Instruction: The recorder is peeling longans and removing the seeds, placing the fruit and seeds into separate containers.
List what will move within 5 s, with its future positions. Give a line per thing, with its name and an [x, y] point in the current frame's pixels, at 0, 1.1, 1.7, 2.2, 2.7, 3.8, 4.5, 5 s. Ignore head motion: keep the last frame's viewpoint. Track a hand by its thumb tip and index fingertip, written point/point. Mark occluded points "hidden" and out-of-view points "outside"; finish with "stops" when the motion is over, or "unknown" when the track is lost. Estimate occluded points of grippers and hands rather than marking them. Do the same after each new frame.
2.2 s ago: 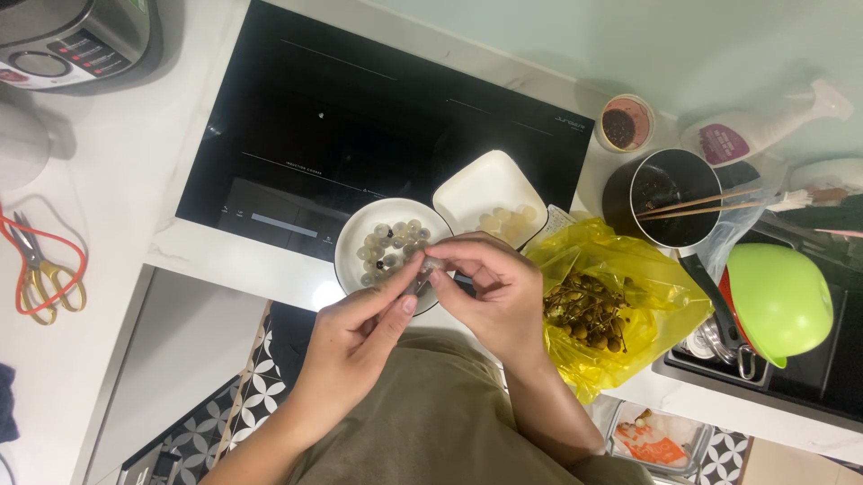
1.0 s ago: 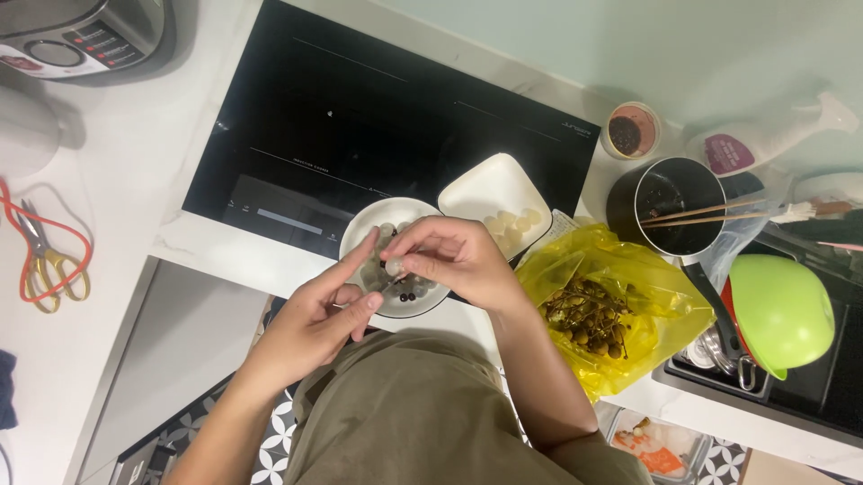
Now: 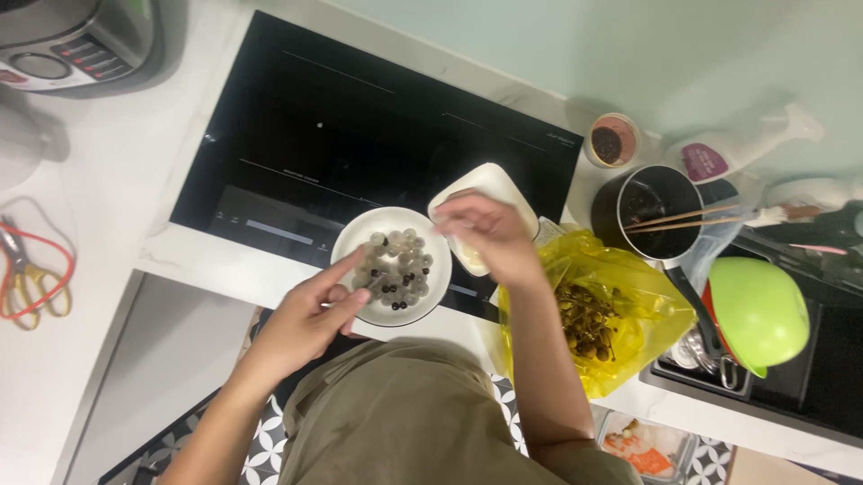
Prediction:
small paring knife: [347, 282] [334, 266] [397, 280] [409, 281] [413, 275] [420, 276] [413, 276] [414, 270]
peeled longan: hidden hidden [422, 260] [427, 258] [431, 254] [439, 252] [433, 252] [430, 251]
left hand: [361, 295]/[361, 256] [330, 272]/[330, 251] [397, 294]/[406, 255] [414, 302]/[423, 255] [419, 295]/[424, 250] [422, 298]/[432, 252] [420, 297]/[427, 245] [416, 287]/[424, 245]
right hand: [446, 225]/[440, 205] [366, 299]/[365, 287] [426, 268]/[422, 245] [427, 279]/[432, 253] [427, 273]/[436, 255] [436, 272]/[444, 241] [436, 272]/[440, 239] [427, 267]/[435, 240]

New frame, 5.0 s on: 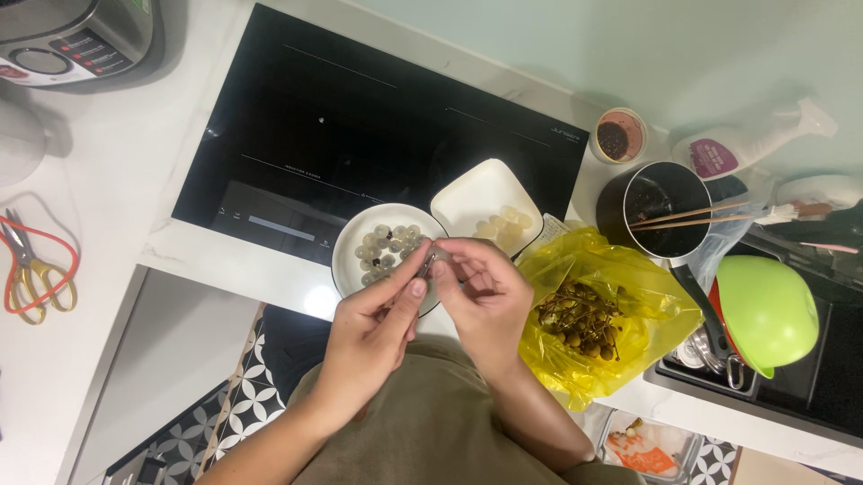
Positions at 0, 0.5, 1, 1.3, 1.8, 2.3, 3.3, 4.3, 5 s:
small paring knife: [419, 273] [420, 278] [425, 275] [421, 278] [424, 274] [426, 280] [402, 282] [363, 291] [391, 293]
peeled longan: [437, 255] [440, 256] [446, 256] [444, 253] [445, 258] [446, 259] [422, 263] [381, 270] [402, 266]
left hand: [421, 291]/[430, 248] [428, 302]/[433, 248] [427, 292]/[436, 249] [429, 303]/[434, 248] [421, 295]/[433, 251] [427, 303]/[436, 258] [402, 294]/[403, 237] [359, 299]/[367, 263] [387, 306]/[395, 265]
right hand: [433, 271]/[442, 243] [440, 274]/[442, 241] [438, 273]/[447, 240] [439, 271]/[447, 242] [437, 276]/[446, 240] [444, 277]/[445, 248] [436, 273]/[431, 254] [392, 267]/[383, 248] [398, 275]/[393, 249]

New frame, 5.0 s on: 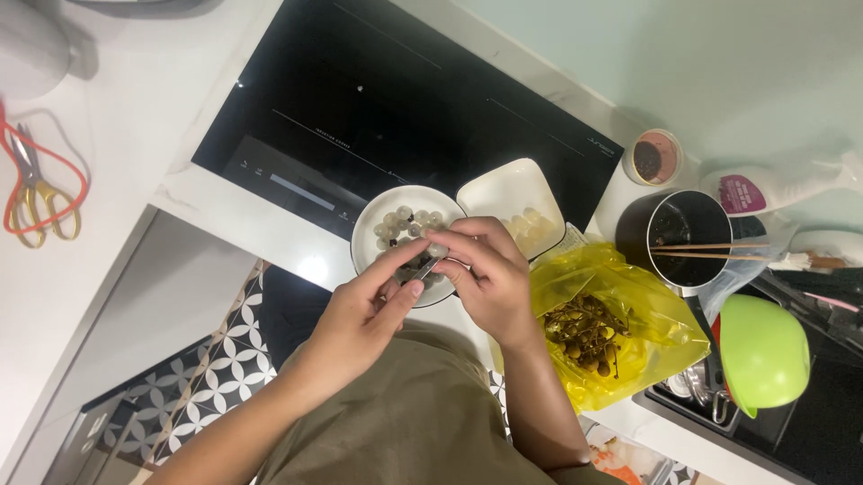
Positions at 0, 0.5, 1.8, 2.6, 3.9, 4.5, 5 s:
small paring knife: [419, 275] [419, 268] [385, 262] [372, 243] [431, 269] [431, 270] [437, 265]
peeled longan: [437, 249] [438, 244] [533, 213] hidden hidden hidden hidden
left hand: [414, 287]/[426, 247] [408, 275]/[426, 247] [378, 279]/[371, 247] [367, 257]/[375, 238] [428, 286]/[444, 248] [433, 292]/[444, 242] [438, 285]/[447, 244]
right hand: [431, 258]/[431, 230] [425, 252]/[419, 231] [544, 217]/[533, 212] [397, 224]/[395, 204] [445, 270]/[457, 239] [452, 271]/[459, 235] [446, 267]/[459, 236]

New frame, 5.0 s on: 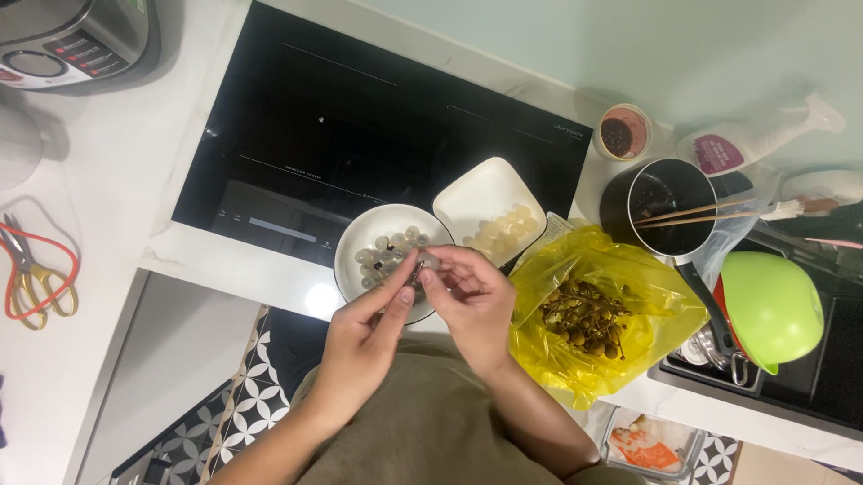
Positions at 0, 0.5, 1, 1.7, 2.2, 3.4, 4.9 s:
small paring knife: [410, 282] [418, 286] [422, 282] [427, 283] [429, 282] [431, 280] [377, 279]
peeled longan: [427, 263] [436, 262] [441, 261] [442, 257] [449, 262] [450, 264] [389, 260]
left hand: [412, 301]/[418, 259] [421, 309]/[428, 257] [423, 306]/[431, 259] [427, 304]/[437, 250] [429, 308]/[440, 260] [433, 308]/[438, 259] [374, 288]/[379, 246]
right hand: [421, 281]/[429, 250] [433, 282]/[433, 244] [432, 276]/[441, 246] [442, 277]/[444, 240] [441, 272]/[447, 248] [445, 275]/[449, 251] [403, 261]/[390, 247]

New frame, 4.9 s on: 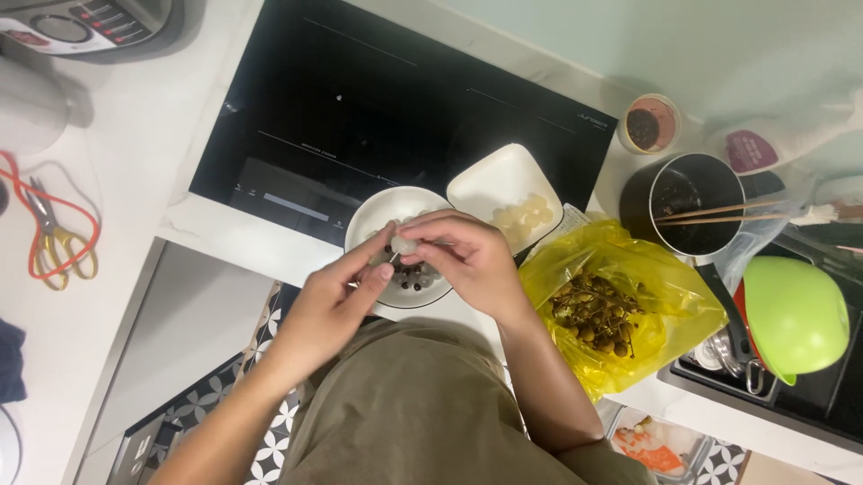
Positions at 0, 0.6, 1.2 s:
small paring knife: [390, 261] [363, 273] [352, 260]
peeled longan: [403, 242] [400, 233] [477, 220]
left hand: [387, 271]/[393, 229] [352, 288]/[361, 250] [344, 274]/[346, 251]
right hand: [417, 245]/[405, 230] [408, 241]/[395, 223] [481, 232]/[468, 213]

